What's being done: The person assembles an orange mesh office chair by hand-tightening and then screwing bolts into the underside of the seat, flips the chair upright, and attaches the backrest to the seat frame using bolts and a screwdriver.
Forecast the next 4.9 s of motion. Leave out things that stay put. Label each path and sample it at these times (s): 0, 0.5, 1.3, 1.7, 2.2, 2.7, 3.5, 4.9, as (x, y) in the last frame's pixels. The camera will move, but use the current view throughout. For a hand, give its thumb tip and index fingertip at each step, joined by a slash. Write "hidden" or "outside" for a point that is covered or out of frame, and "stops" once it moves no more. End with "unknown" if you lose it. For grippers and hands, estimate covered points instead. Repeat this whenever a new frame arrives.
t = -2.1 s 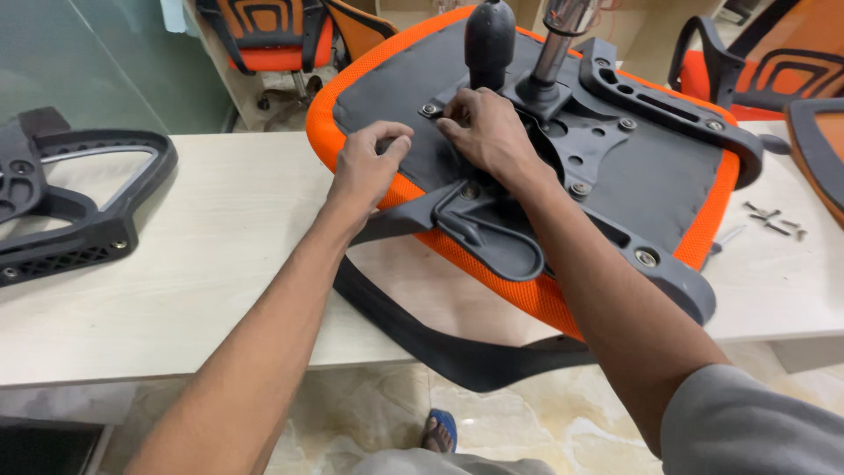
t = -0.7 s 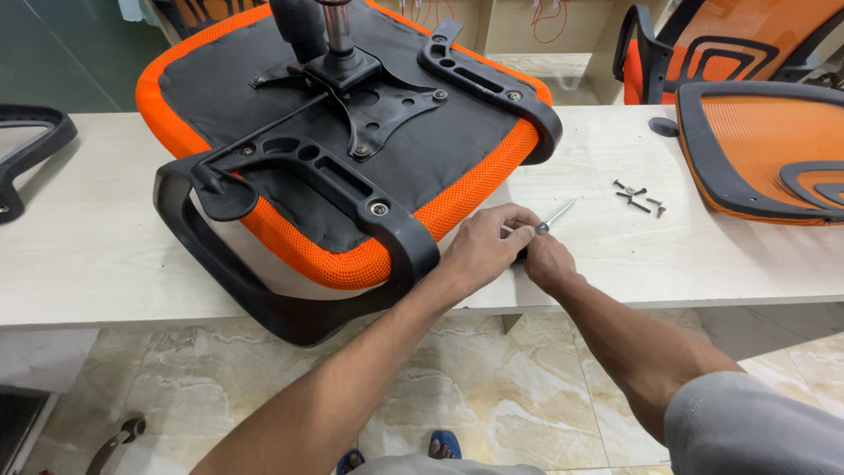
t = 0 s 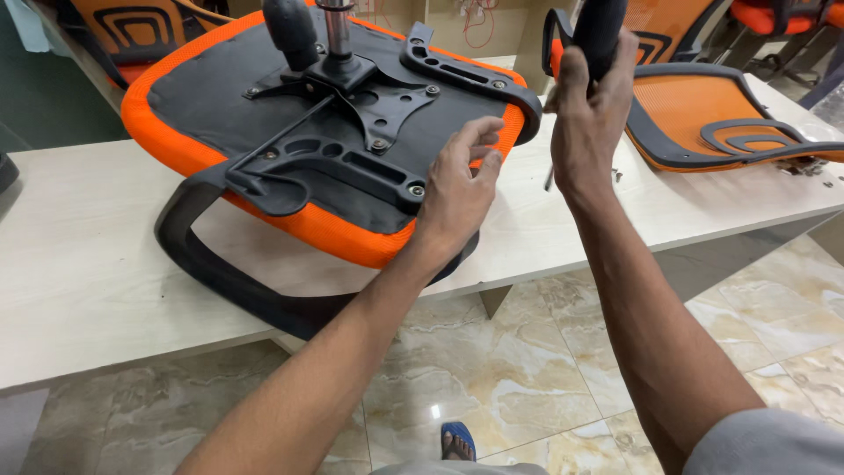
black-handled screwdriver: (587, 66) (340, 19) outside outside outside outside outside outside
seat plate bolt with washer: (252, 92) (252, 92) (252, 92) (252, 92) (252, 92) (252, 92) (248, 70) (240, 67)
left hand: (497, 153)/(499, 123) (313, 106)/(327, 96) (220, 54)/(228, 45) (231, 37)/(240, 25) (217, 25)/(234, 19) (227, 36)/(239, 22) (225, 38)/(236, 29) (216, 24)/(228, 24)
right hand: (572, 51)/(587, 40) outside outside outside outside outside outside outside

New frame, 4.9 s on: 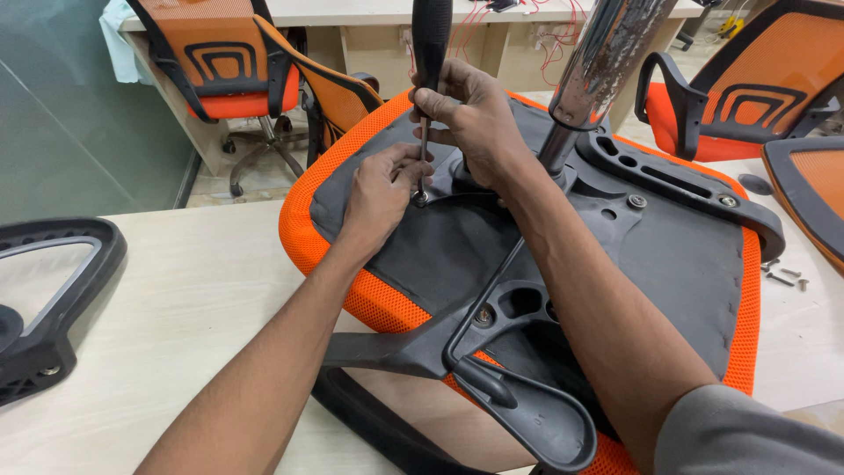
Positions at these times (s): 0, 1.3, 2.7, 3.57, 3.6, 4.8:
left hand: (422, 163)/(430, 159) (425, 170)/(430, 167) (417, 178)/(423, 178) stops
right hand: (417, 93)/(416, 86) (423, 87)/(407, 78) (411, 110)/(403, 101) (407, 91)/(392, 85) (407, 90)/(394, 84) (410, 101)/(396, 94)

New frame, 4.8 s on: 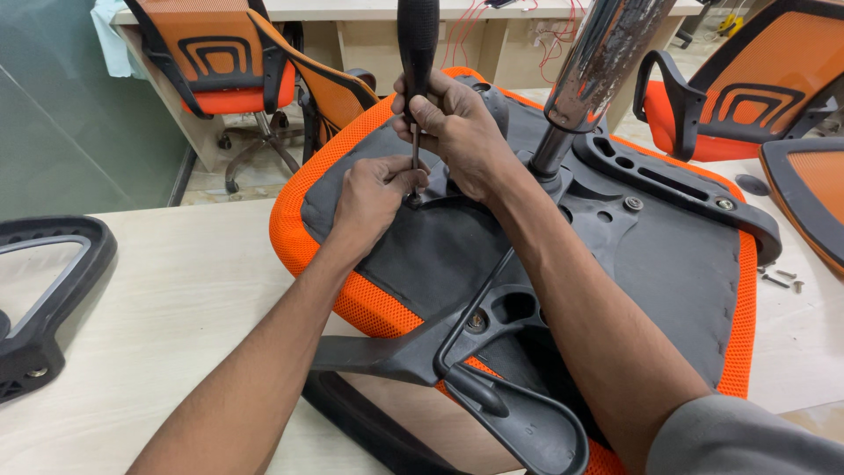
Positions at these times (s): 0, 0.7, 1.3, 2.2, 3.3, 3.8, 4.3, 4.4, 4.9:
black-handled screwdriver: (417, 84) (414, 88) (413, 86) (420, 84) (424, 80) (423, 81) (422, 77) (438, 76) (428, 77)
right hand: (411, 98)/(397, 91) (412, 98)/(394, 86) (412, 95)/(389, 85) (418, 82)/(403, 79) (419, 83)/(400, 81) (433, 48)/(401, 50) (406, 36)/(404, 64) (421, 40)/(422, 54) (395, 8)/(404, 41)

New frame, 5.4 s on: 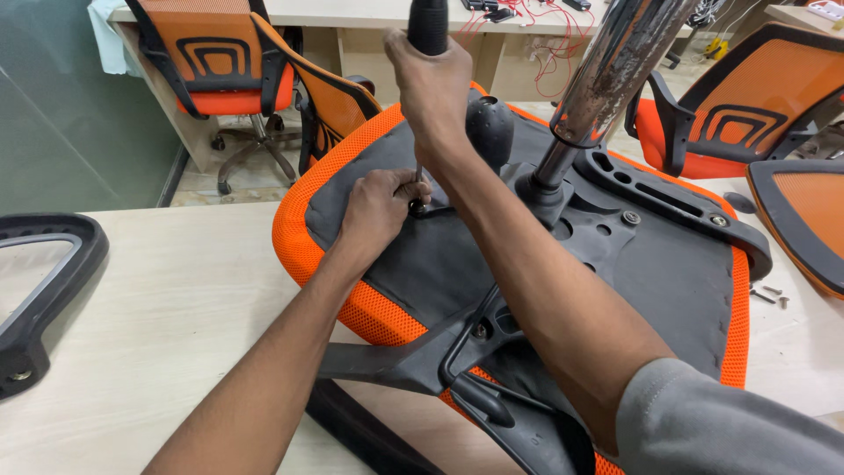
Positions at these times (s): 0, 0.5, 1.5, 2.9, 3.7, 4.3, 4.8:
right hand: (389, 35)/(399, 59) (388, 50)/(399, 71) (389, 40)/(405, 69) (415, 28)/(418, 54) (411, 44)/(418, 68) (389, 66)/(418, 112) (382, 67)/(378, 67)

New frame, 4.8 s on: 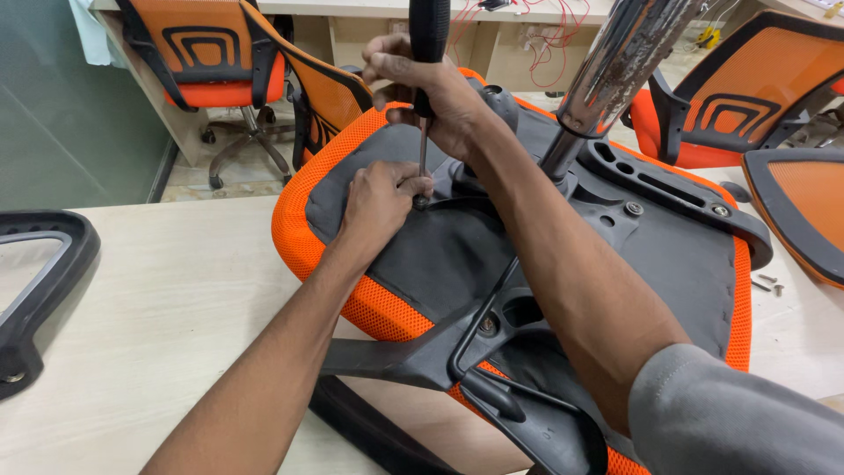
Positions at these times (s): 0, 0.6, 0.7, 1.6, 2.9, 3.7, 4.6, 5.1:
black-handled screwdriver: (426, 79) (430, 78) (435, 78) (520, 137) (592, 250) (679, 386) (664, 320) (634, 286)
seat plate bolt with washer: (421, 201) (423, 199) (422, 200) hidden (456, 232) stops
left hand: (428, 179)/(425, 182) (426, 178)/(426, 179) (423, 179)/(425, 178) (425, 192)/(426, 179) (468, 389)/(471, 379) outside (754, 370)/(743, 351) (700, 329)/(684, 312)
right hand: (375, 56)/(371, 57) (411, 85)/(404, 73) (411, 84)/(404, 76) (481, 134)/(491, 123) (604, 250)/(592, 243) (692, 393)/(692, 392) (695, 349)/(697, 335) (672, 307)/(663, 298)

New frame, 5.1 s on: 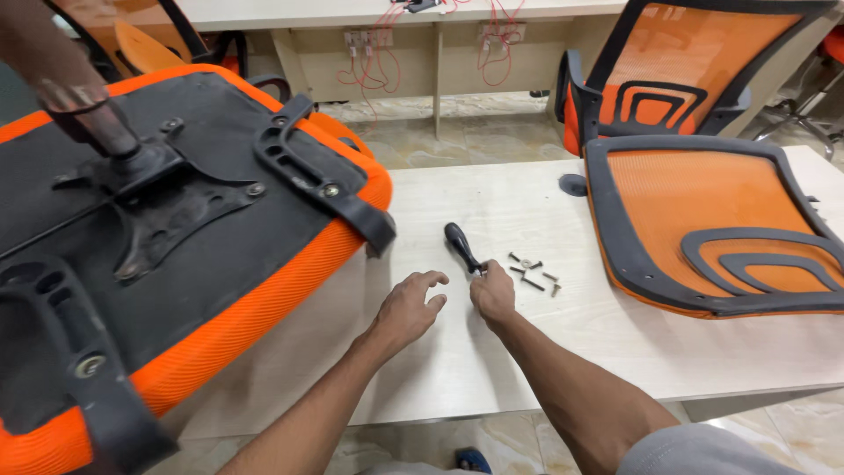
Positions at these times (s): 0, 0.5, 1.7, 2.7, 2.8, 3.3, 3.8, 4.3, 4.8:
orange chair seat with armrests and gas cylinder: (152, 231) (152, 231) (152, 231) (152, 231) (186, 201) (164, 221) (130, 242) (109, 256) (94, 278)
black-handled screwdriver: (471, 261) (542, 219) (531, 239) stops
bunch of loose bolts: (531, 273) (531, 273) (526, 234) (505, 266) stops
left hand: (443, 299)/(443, 281) (491, 297)/(480, 271) (491, 283)/(483, 276) (279, 191)/(275, 186) (246, 187)/(232, 180) (148, 153)/(61, 139) (45, 91)/(48, 118) (16, 97)/(25, 113) outside
right hand: (480, 282)/(482, 272) (553, 237)/(557, 220) (508, 236)/(508, 234) (365, 236)/(359, 241) (360, 235)/(352, 241) (333, 203)/(321, 208) (311, 191)/(301, 196) (302, 201)/(289, 206) (291, 210)/(275, 215)

